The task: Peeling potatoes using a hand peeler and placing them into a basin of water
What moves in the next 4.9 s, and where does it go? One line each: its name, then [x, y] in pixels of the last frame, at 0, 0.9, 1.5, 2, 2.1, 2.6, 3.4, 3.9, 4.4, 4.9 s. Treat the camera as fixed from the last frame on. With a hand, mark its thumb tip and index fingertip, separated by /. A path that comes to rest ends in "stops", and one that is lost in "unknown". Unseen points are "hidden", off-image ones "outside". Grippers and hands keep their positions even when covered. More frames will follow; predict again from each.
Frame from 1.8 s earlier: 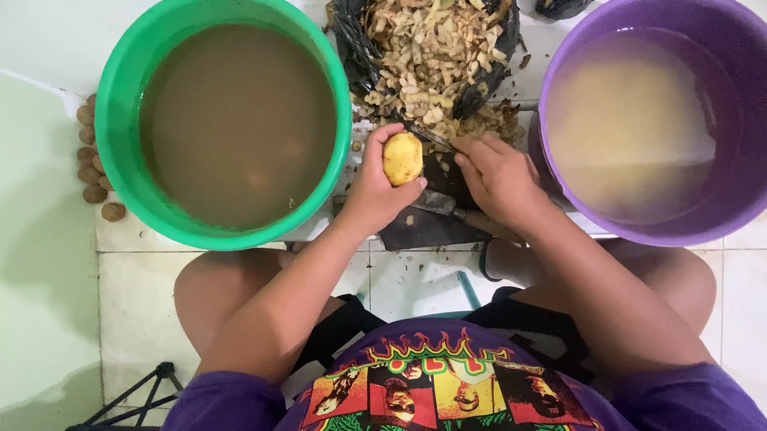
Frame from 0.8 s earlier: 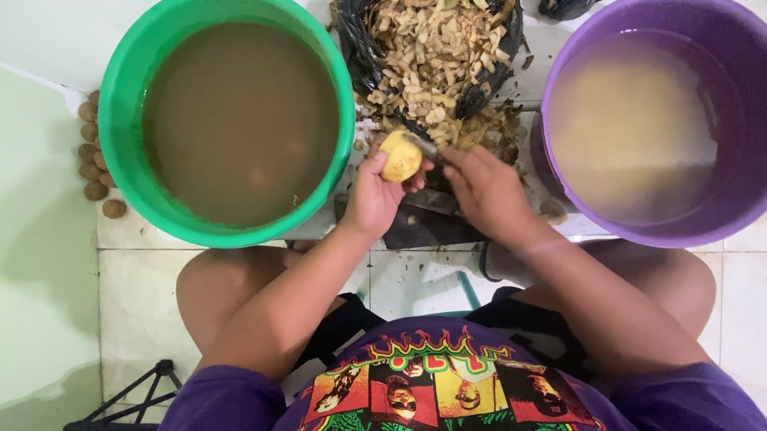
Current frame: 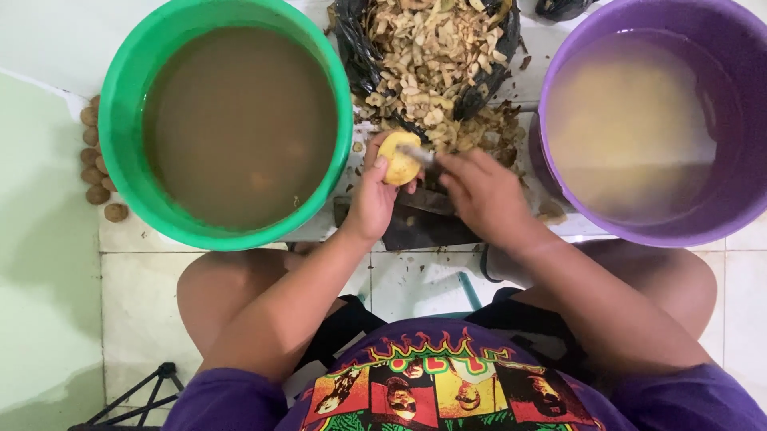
yellow peeled potato: [399, 158] [397, 158] [396, 163] [396, 166] [394, 166] [396, 168] [392, 159] [405, 176] [407, 167] [407, 167]
metal peeler with orange handle: [428, 159] [417, 184] [437, 150] [425, 162] [428, 156] [437, 152] [427, 167] [456, 126] [459, 142] [469, 150]
left hand: [383, 157]/[397, 137] [369, 145]/[393, 133] [374, 148]/[387, 141] [371, 142]/[387, 139] [371, 143]/[387, 139] [376, 146]/[390, 147] [367, 138]/[382, 138] [376, 151]/[394, 152] [380, 146]/[397, 137] [411, 163]/[408, 139]
right hand: [443, 178]/[440, 160] [429, 193]/[424, 174] [447, 164]/[444, 146] [435, 177]/[435, 159] [438, 171]/[435, 156] [443, 164]/[441, 145] [436, 178]/[435, 154] [462, 145]/[465, 122] [465, 160]/[472, 143] [441, 167]/[485, 168]

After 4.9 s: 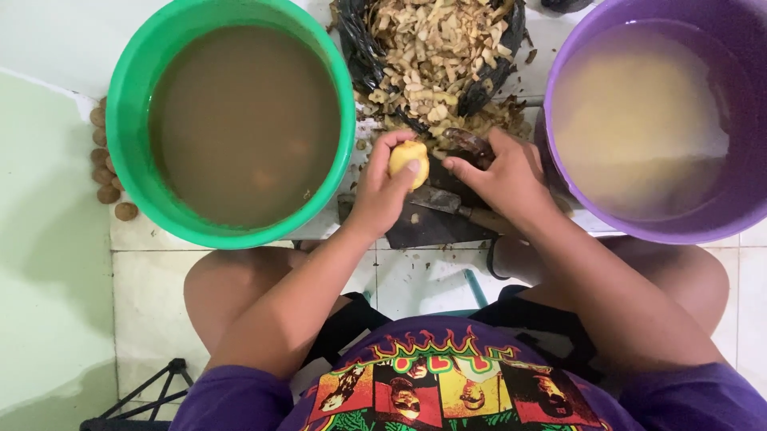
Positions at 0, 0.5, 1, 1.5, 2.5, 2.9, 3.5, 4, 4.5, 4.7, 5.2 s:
yellow peeled potato: [409, 164] [308, 107] [315, 125] [306, 110] [308, 113] [317, 103] [397, 152] [401, 153] [399, 160] [394, 154] [395, 152]
metal peeler with orange handle: [472, 146] [467, 153] [467, 151] [466, 147] [462, 147] [462, 137] [431, 159] [429, 156] [437, 148] [426, 165] [420, 169]
left hand: [413, 160]/[410, 135] [324, 122]/[298, 81] [319, 146]/[307, 112] [316, 127]/[294, 88] [290, 85]/[298, 87] [312, 100]/[322, 73] [376, 129]/[406, 144] [380, 128]/[406, 131] [374, 134]/[400, 134] [373, 131]/[399, 129] [367, 128]/[394, 127]
right hand: [443, 163]/[489, 164] [455, 161]/[477, 159] [457, 159]/[470, 152] [455, 159]/[472, 156] [459, 164]/[468, 145] [472, 163]/[479, 141] [444, 169]/[442, 152] [441, 164]/[445, 156] [446, 161]/[444, 143] [439, 176]/[435, 157] [432, 181]/[431, 163]

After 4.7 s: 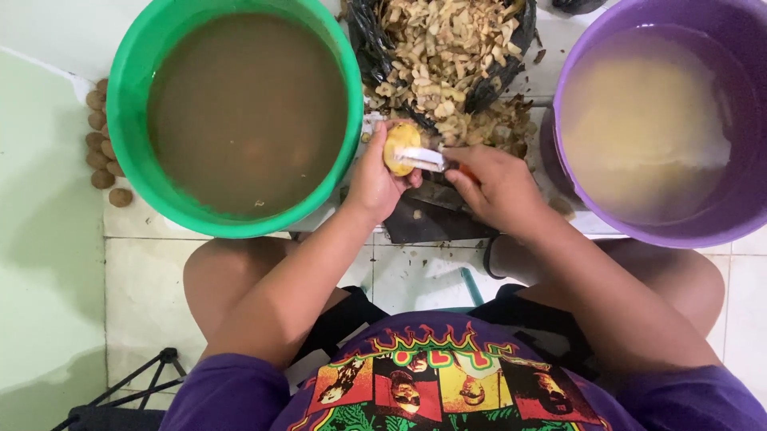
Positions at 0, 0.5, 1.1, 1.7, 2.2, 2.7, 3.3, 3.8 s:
yellow peeled potato: [401, 148] [402, 146] [413, 159] [405, 151] [414, 166] [438, 171] [409, 155] [400, 150]
metal peeler with orange handle: [434, 160] [427, 164] [467, 130] [444, 148] [437, 155] [449, 139] [460, 129] [427, 166]
left hand: [381, 124]/[407, 123] [376, 121]/[402, 121] [397, 143]/[408, 134] [389, 134]/[406, 124] [390, 143]/[406, 129] [423, 158]/[423, 143] [394, 141]/[403, 133] [381, 135]/[398, 123]
right hand: [447, 172]/[443, 153] [438, 177]/[438, 158] [470, 146]/[477, 137] [451, 164]/[456, 153] [445, 169]/[448, 155] [456, 153]/[449, 147] [467, 154]/[478, 112] [438, 180]/[436, 157]

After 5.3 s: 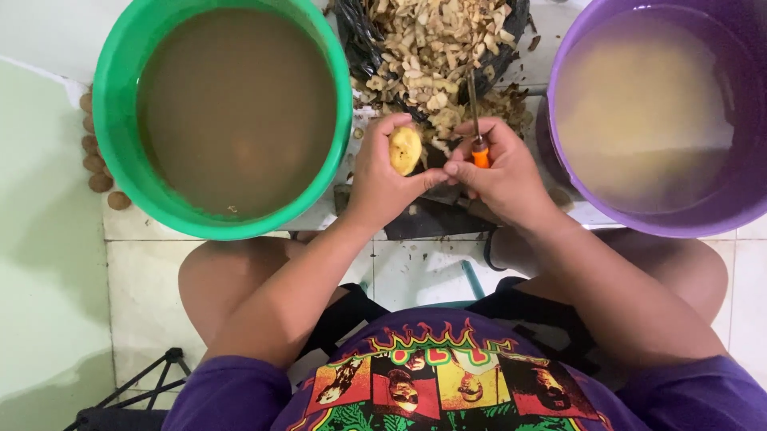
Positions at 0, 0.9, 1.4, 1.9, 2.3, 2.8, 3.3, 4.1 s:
yellow peeled potato: [405, 150] [414, 156] [427, 162] [407, 139] [406, 137] [414, 147] [429, 157] [405, 143]
metal peeler with orange handle: [477, 127] [470, 137] [471, 136] [438, 155] [434, 157] [444, 135] [472, 104] [437, 148]
left hand: [450, 175]/[404, 118] [439, 176]/[421, 139] [432, 176]/[430, 135] [418, 168]/[404, 107] [416, 166]/[402, 106] [428, 174]/[412, 116] [436, 187]/[432, 127] [415, 166]/[407, 112]
right hand: [447, 168]/[459, 129] [443, 180]/[453, 138] [465, 152]/[455, 127] [447, 166]/[452, 151] [448, 170]/[441, 151] [452, 153]/[453, 131] [476, 126]/[478, 94] [444, 161]/[439, 132]

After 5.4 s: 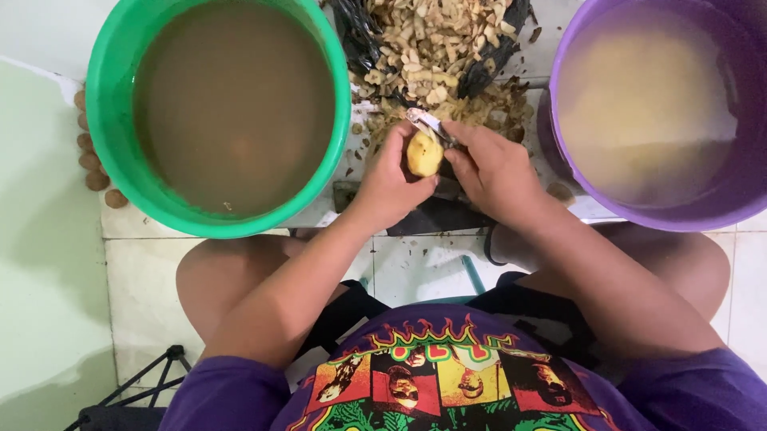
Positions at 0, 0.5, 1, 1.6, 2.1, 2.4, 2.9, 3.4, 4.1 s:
yellow peeled potato: [424, 153] [411, 139] [431, 154] [410, 139] [416, 141] [413, 138] [408, 132] [398, 129] [403, 136]
metal peeler with orange handle: [439, 131] [434, 148] [453, 111] [460, 108] [470, 128] [463, 125] [451, 137] [439, 136] [424, 141]
left hand: [436, 181]/[420, 130] [417, 163]/[406, 115] [437, 173]/[424, 129] [423, 154]/[405, 115] [429, 159]/[411, 117] [428, 158]/[404, 115] [412, 154]/[405, 104] [386, 122]/[388, 96] [384, 130]/[390, 108]
right hand: [449, 150]/[448, 122] [441, 167]/[439, 138] [463, 132]/[469, 96] [472, 138]/[466, 118] [461, 151]/[488, 88] [464, 148]/[490, 88] [456, 152]/[464, 121] [444, 152]/[446, 124] [437, 159]/[434, 132]

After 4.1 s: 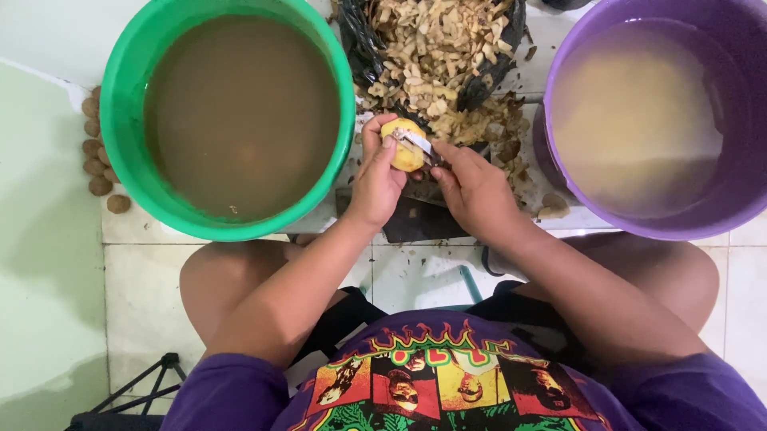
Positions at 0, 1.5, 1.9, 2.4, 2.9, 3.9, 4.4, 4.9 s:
yellow peeled potato: [404, 145] [392, 138] [394, 129] [407, 146] [403, 145] [407, 147] [401, 137] [427, 162]
metal peeler with orange handle: [424, 150] [431, 149] [421, 160] [436, 129] [426, 145] [441, 122] [427, 153] [451, 120]
left hand: [386, 139]/[392, 118] [378, 123]/[387, 117] [374, 115]/[382, 115] [388, 132]/[395, 123] [382, 128]/[395, 119] [398, 137]/[399, 121] [412, 159]/[400, 115] [436, 176]/[426, 143]
right hand: [436, 167]/[434, 141] [439, 167]/[441, 143] [433, 178]/[433, 157] [447, 144]/[450, 119] [438, 165]/[439, 144] [454, 152]/[449, 114] [442, 170]/[437, 144] [459, 138]/[459, 103]

